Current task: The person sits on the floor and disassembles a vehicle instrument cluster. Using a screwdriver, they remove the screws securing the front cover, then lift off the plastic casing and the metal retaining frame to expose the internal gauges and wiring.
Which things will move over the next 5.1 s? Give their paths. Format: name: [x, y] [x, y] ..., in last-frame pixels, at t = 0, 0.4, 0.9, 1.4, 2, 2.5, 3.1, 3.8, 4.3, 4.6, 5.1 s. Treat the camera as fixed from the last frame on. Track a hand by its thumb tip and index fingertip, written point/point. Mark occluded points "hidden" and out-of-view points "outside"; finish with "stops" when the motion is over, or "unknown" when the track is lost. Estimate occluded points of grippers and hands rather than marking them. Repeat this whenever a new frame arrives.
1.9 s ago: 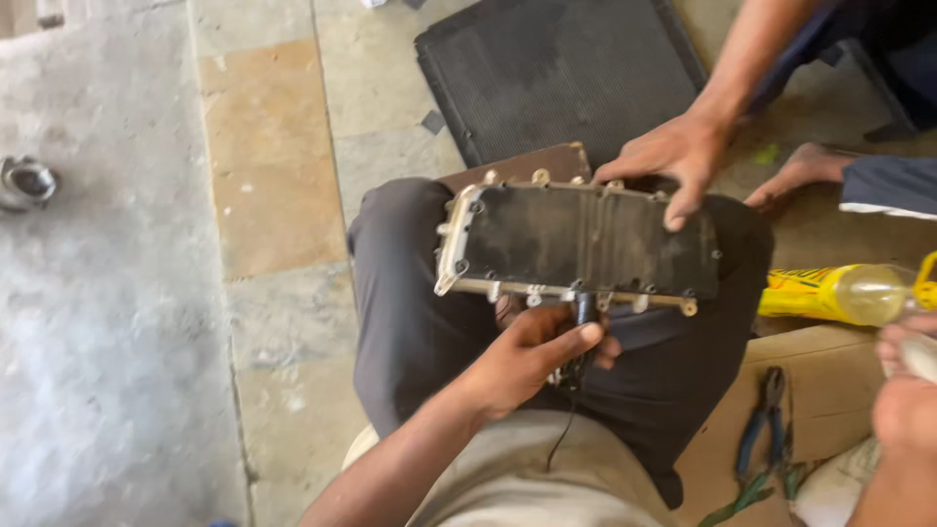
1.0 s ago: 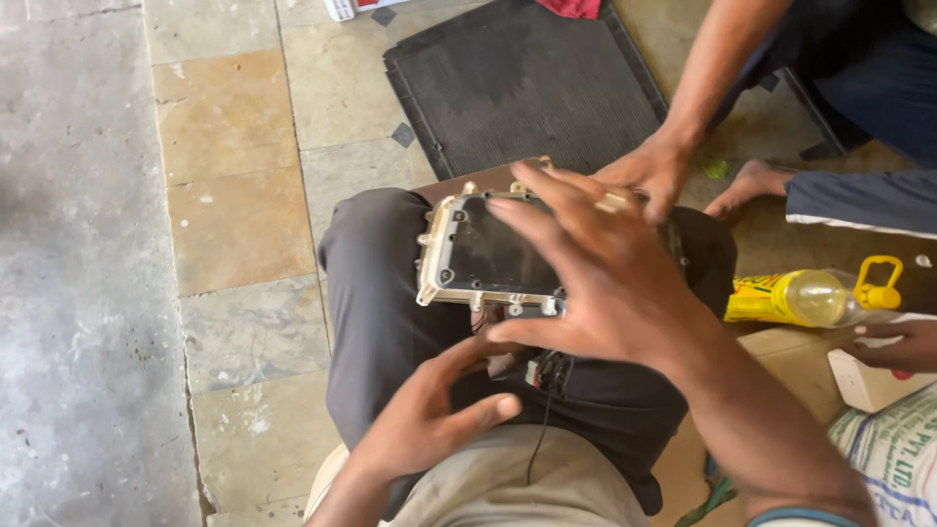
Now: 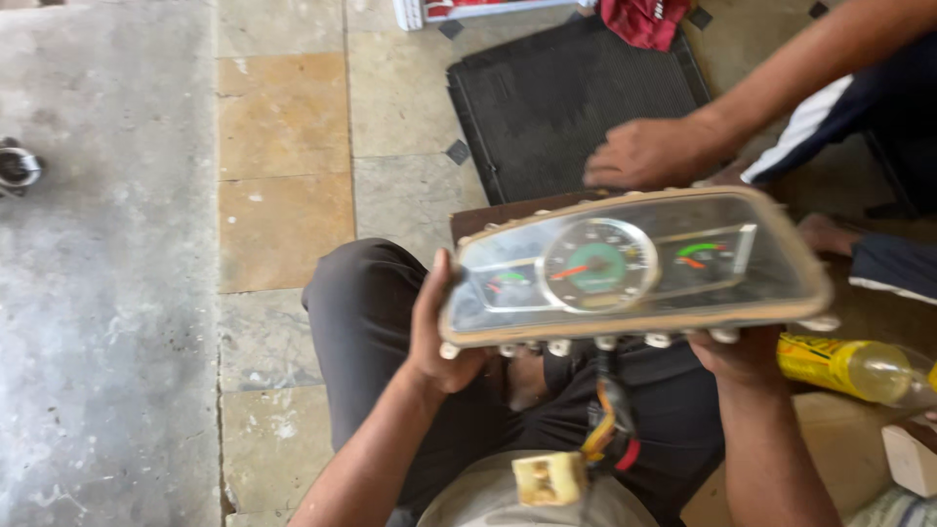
vehicle instrument cluster: [630, 268] [586, 254] [577, 256] [570, 263] [583, 259] [589, 266] [588, 263] [585, 259] [566, 258] stops
left hand: [443, 257]/[512, 258] [432, 260]/[471, 247] [414, 269]/[450, 254] [439, 271]/[444, 217] [405, 257]/[466, 238] [431, 257]/[479, 225] [433, 257]/[476, 228] [421, 256]/[472, 231] [396, 245]/[464, 236] stops
right hand: [703, 329]/[722, 246] [671, 313]/[689, 245] [672, 302]/[680, 230] [710, 327]/[673, 234] [740, 269]/[671, 216] [712, 277]/[670, 222] [708, 273]/[664, 223] [708, 270]/[661, 214] [697, 282]/[660, 225] [696, 279]/[657, 230] [689, 276]/[657, 229]

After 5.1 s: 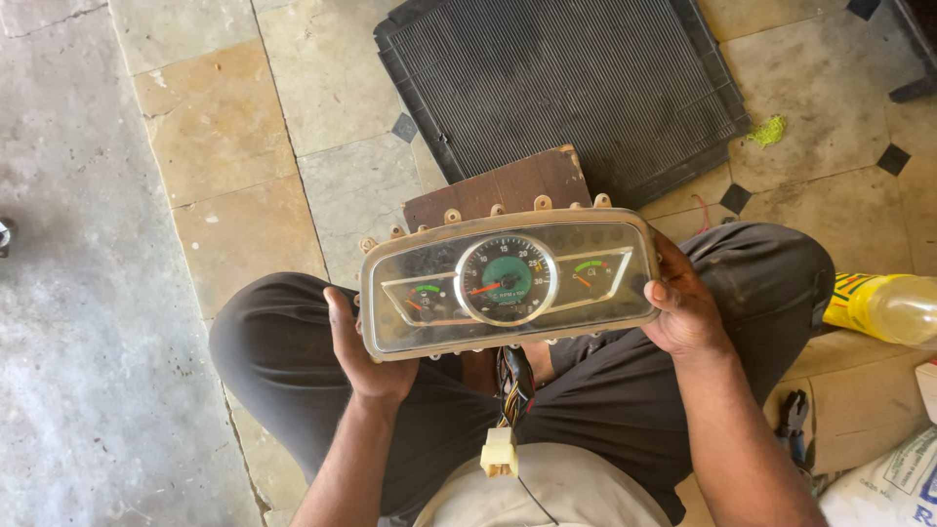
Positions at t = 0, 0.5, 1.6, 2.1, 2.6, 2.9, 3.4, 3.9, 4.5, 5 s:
vehicle instrument cluster: [507, 283] [514, 267] [487, 214] [484, 220] [479, 222] [479, 204] [483, 244] [486, 239] [491, 212] [489, 231]
left hand: [325, 299]/[400, 269] [356, 285]/[402, 268] [400, 228]/[410, 218] [365, 195]/[372, 201] [449, 252]/[455, 267] [417, 182]/[426, 198] [462, 142]/[460, 149] [409, 198]/[391, 218] [405, 198]/[408, 210] [426, 213]/[414, 214]
right hand: [655, 289]/[624, 225] [640, 263]/[619, 212] [559, 187]/[554, 190] [567, 185]/[580, 156] [548, 194]/[551, 167] [531, 229]/[551, 219] [448, 329]/[447, 280] [562, 199]/[576, 170] [564, 185]/[575, 168] [555, 214]/[574, 203]

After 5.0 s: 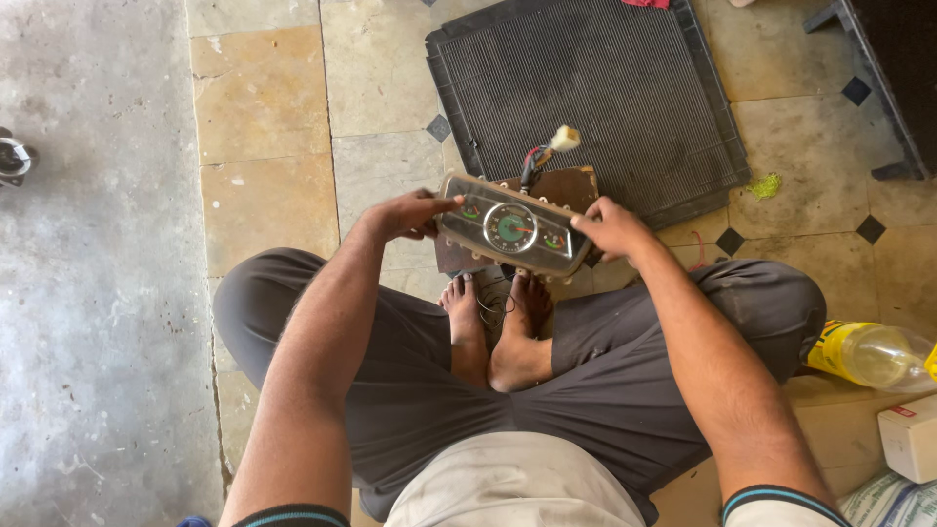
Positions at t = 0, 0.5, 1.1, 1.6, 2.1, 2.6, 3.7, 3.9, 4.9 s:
vehicle instrument cluster: [512, 227] [485, 206] [489, 213] [494, 223] [504, 220] stops
green-handled screwdriver with yellow shaft: hidden hidden hidden hidden hidden [855, 72] [711, 230] [704, 227] [602, 164]
left hand: [459, 200]/[440, 206] [468, 184]/[439, 176] [458, 214]/[470, 176] [470, 214]/[483, 178] [484, 273]/[484, 180] [485, 276]/[487, 181] [483, 273]/[487, 179] [482, 272]/[486, 179] [514, 265]/[507, 175]
right hand: [572, 222]/[588, 217] [523, 272]/[517, 267] [516, 282]/[536, 268] [504, 288]/[520, 267] [589, 213]/[599, 195] [782, 135]/[729, 136] [791, 212]/[784, 211] [785, 207]/[778, 209] [620, 149]/[639, 137]

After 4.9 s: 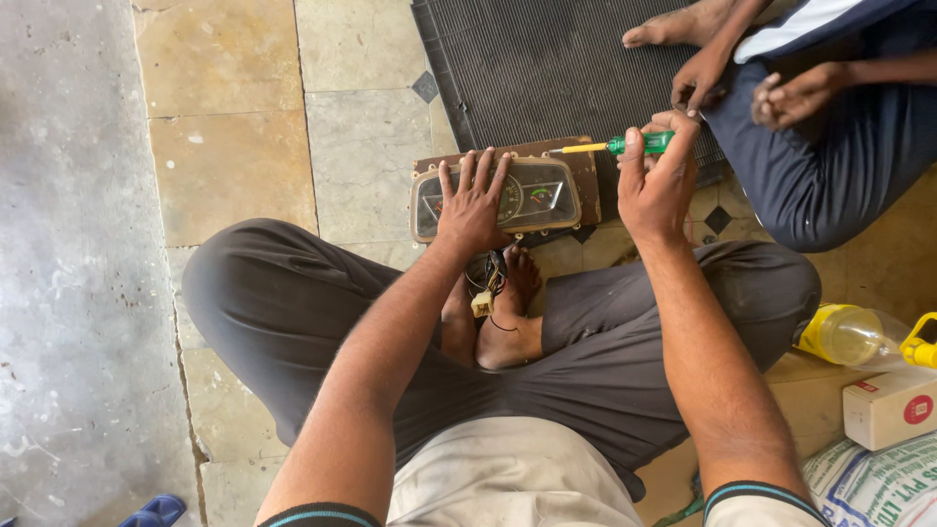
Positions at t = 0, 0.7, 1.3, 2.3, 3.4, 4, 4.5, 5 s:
green-handled screwdriver with yellow shaft: [612, 145] [599, 138] [560, 134] [467, 131] [616, 150] [606, 186] [588, 209] [585, 214]
left hand: [508, 248]/[504, 154] [510, 247]/[508, 154] [508, 250]/[506, 157] [525, 237]/[493, 151] [585, 195]/[583, 181] [572, 212]/[576, 196] [548, 205]/[563, 185] [559, 209]/[568, 195]
right hand: [630, 130]/[651, 118] [603, 116]/[622, 110] [558, 127]/[566, 112] [499, 177]/[497, 146] [606, 148]/[635, 85] [591, 183]/[612, 142] [581, 209]/[604, 207] [593, 206]/[604, 194]

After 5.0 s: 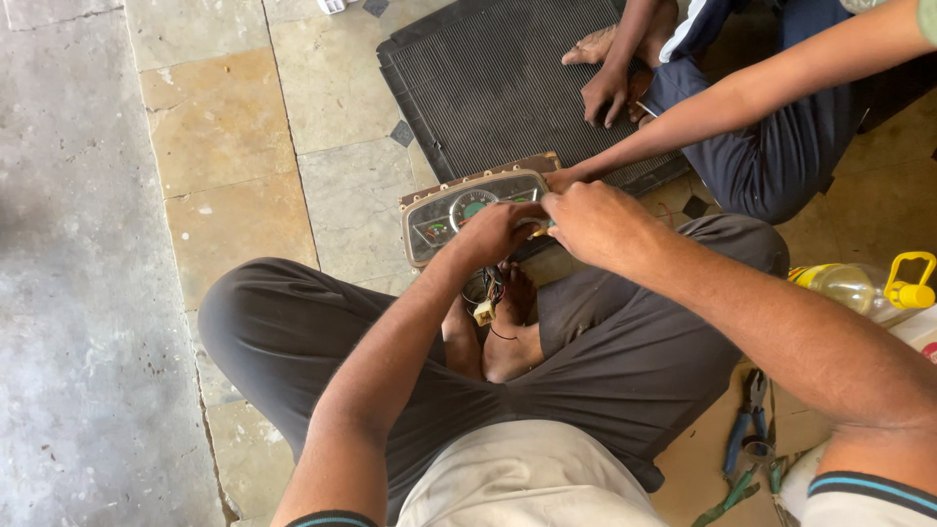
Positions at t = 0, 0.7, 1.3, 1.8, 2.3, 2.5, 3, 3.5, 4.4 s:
green-handled screwdriver with yellow shaft: [545, 230] [538, 220] hidden hidden hidden [546, 218] [559, 225] [563, 206] [537, 148]
left hand: [531, 229]/[537, 214] [538, 230]/[537, 218] [541, 228]/[535, 219] [545, 229]/[537, 217] [544, 231]/[537, 218] [533, 247]/[532, 215] [520, 234]/[538, 229] [528, 226]/[526, 216] [523, 207]/[513, 166]
right hand: [555, 222]/[564, 209] [538, 223]/[539, 199] [534, 205]/[563, 187] [543, 214]/[570, 191] [535, 221]/[554, 192] [543, 219]/[538, 183] [563, 227]/[574, 212] [570, 206]/[595, 161] [539, 152]/[563, 109]

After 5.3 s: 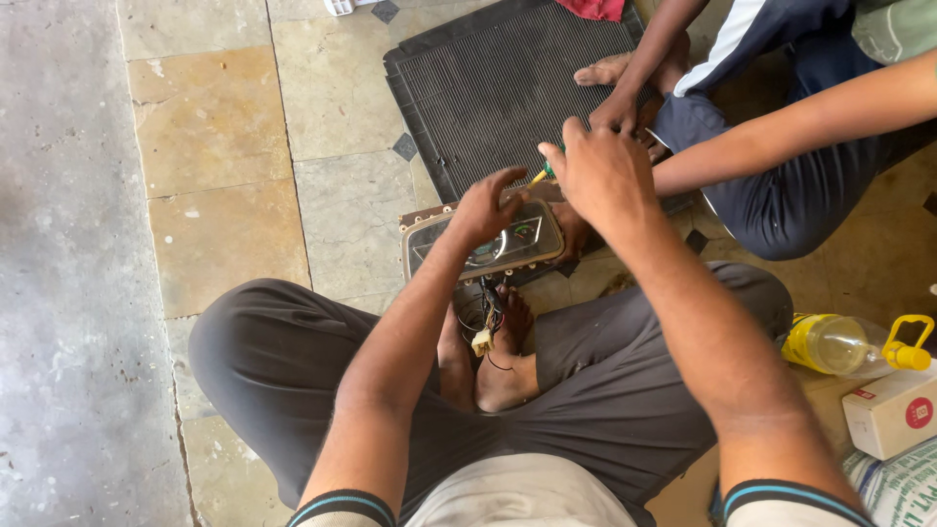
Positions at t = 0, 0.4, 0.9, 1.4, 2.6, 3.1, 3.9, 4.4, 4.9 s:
green-handled screwdriver with yellow shaft: [546, 171] [543, 167] [539, 162] hidden [539, 143] [586, 158] [601, 198] [590, 194] [587, 191]
left hand: [532, 197]/[527, 165] [534, 183]/[539, 166] [532, 179]/[529, 174] [536, 179]/[529, 184] [535, 182]/[520, 167] [506, 187]/[501, 184] [514, 180]/[501, 155] [540, 226]/[554, 203] [540, 222]/[549, 207]
right hand: [546, 154]/[573, 155] [526, 168]/[543, 145] [530, 162]/[529, 150] [545, 162]/[528, 159] [521, 150]/[530, 111] [587, 152]/[625, 104] [597, 194]/[631, 149] [586, 192]/[610, 152] [578, 174]/[606, 152]

